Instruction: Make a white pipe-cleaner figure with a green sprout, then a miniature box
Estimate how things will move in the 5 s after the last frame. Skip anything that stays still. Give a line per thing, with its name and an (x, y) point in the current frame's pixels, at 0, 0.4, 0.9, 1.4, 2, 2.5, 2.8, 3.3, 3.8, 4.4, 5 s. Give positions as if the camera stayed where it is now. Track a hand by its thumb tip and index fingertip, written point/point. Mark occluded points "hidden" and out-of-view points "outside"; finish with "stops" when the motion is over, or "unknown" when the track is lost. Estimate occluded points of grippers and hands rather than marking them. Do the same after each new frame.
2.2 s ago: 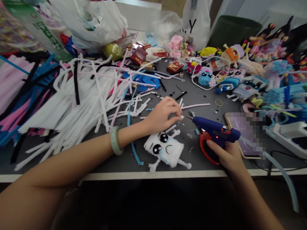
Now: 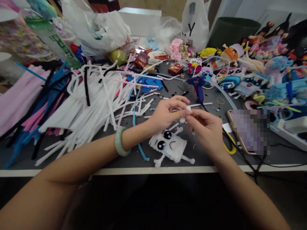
white sad-faced pipe-cleaner figure: (169, 144) (169, 144) (169, 144) (176, 149) (185, 123) (187, 125) (187, 126) (188, 121) (185, 118) (182, 115) (178, 115)
small white pipe-cleaner arm: (186, 114) (189, 120) (210, 125) (205, 128) (203, 135) (203, 136) (204, 137) (204, 138) (201, 138) (195, 138) (192, 142)
left hand: (194, 113)/(188, 115) (198, 121)/(191, 120) (178, 153)/(189, 129) (166, 154)/(181, 140) (176, 123)/(192, 114) (179, 122)/(193, 115) (180, 122)/(194, 117) (184, 121)/(197, 119) (188, 121)/(194, 122) (188, 124)/(191, 123) (189, 128)/(190, 126)
right hand: (185, 117)/(184, 114) (188, 121)/(188, 121) (207, 125)/(209, 128) (202, 129)/(206, 131) (201, 136)/(206, 139) (202, 138)/(207, 141) (202, 137)/(208, 140) (202, 137)/(209, 141) (198, 136)/(203, 138) (192, 137)/(194, 138) (190, 139)/(190, 141)

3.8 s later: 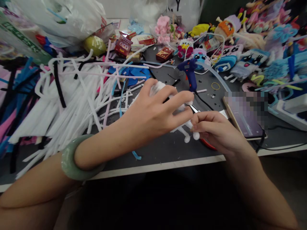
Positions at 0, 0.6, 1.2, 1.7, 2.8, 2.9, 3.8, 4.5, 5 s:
white sad-faced pipe-cleaner figure: (173, 110) (169, 106) (167, 107) (166, 107) (167, 107) (166, 107) (166, 107) (164, 104) (166, 103)
small white pipe-cleaner arm: (193, 130) (188, 131) (185, 135) stops
left hand: (176, 113)/(185, 113) (178, 116)/(182, 115) (179, 121)/(182, 118) (180, 121)/(182, 117) (181, 123)/(187, 117) (181, 123)/(187, 117) (178, 125)/(184, 120) (176, 120)/(184, 115) (178, 123)/(188, 117)
right hand: (190, 129)/(195, 130) (185, 129)/(187, 131) (183, 132)/(183, 135) (183, 132)/(183, 135) (183, 131)/(185, 134) (183, 132)/(184, 134) (183, 132)/(183, 133) (183, 131)/(185, 136) (181, 127)/(183, 122)

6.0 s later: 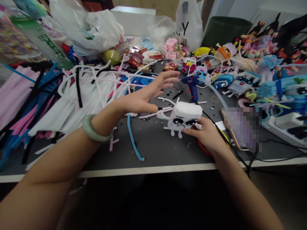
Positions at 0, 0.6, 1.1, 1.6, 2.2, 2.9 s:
white sad-faced pipe-cleaner figure: (185, 118) (192, 110) (199, 103) (199, 103) (204, 101) (203, 101)
small white pipe-cleaner arm: hidden (204, 123) (209, 118) (209, 118) (213, 117) (212, 117)
left hand: (165, 116)/(181, 76) (166, 122)/(173, 116) (182, 124)/(184, 123) (183, 119)/(183, 122) (175, 129)/(185, 125) (189, 130)/(187, 129)
right hand: (182, 130)/(181, 119) (185, 125)/(188, 116) (190, 119)/(196, 114) (191, 117)/(197, 118) (195, 115)/(197, 111) (195, 115)/(197, 113)

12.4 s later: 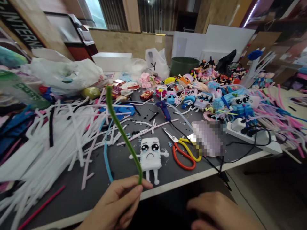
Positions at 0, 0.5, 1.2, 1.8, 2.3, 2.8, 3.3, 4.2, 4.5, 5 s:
green pipe cleaner: (124, 135) (198, 160) (196, 136) (186, 109) (164, 169) (159, 162) (154, 162) (152, 171) (147, 172) (145, 175)
left hand: (143, 184)/(151, 187) (153, 197)/(156, 197) (152, 178)/(159, 178) (145, 179)/(154, 172) (144, 178)/(152, 173) (155, 178)/(156, 180) (155, 175)/(160, 173) (159, 179)/(163, 187) (154, 176)/(158, 188) (152, 175)/(159, 179)

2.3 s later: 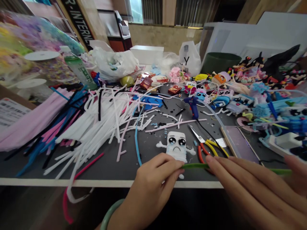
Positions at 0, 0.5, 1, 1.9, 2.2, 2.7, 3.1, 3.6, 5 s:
green pipe cleaner: (204, 166) (198, 158) (192, 156) (189, 165) (184, 164) (181, 166) (181, 163) (177, 163) (175, 174)
left hand: (178, 169)/(187, 166) (191, 172)/(192, 175) (191, 169)/(197, 169) (194, 174)/(198, 183) (188, 170)/(193, 183) (186, 168)/(192, 174) (188, 167)/(185, 155) (183, 167)/(184, 159) (180, 179)/(178, 171)
right hand: (231, 183)/(208, 167) (215, 177)/(205, 155) (205, 170)/(198, 156) (199, 168)/(191, 156) (192, 169)/(187, 158) (191, 170)/(179, 160) (191, 163)/(182, 157) (188, 164)/(178, 159) (182, 176)/(175, 176)

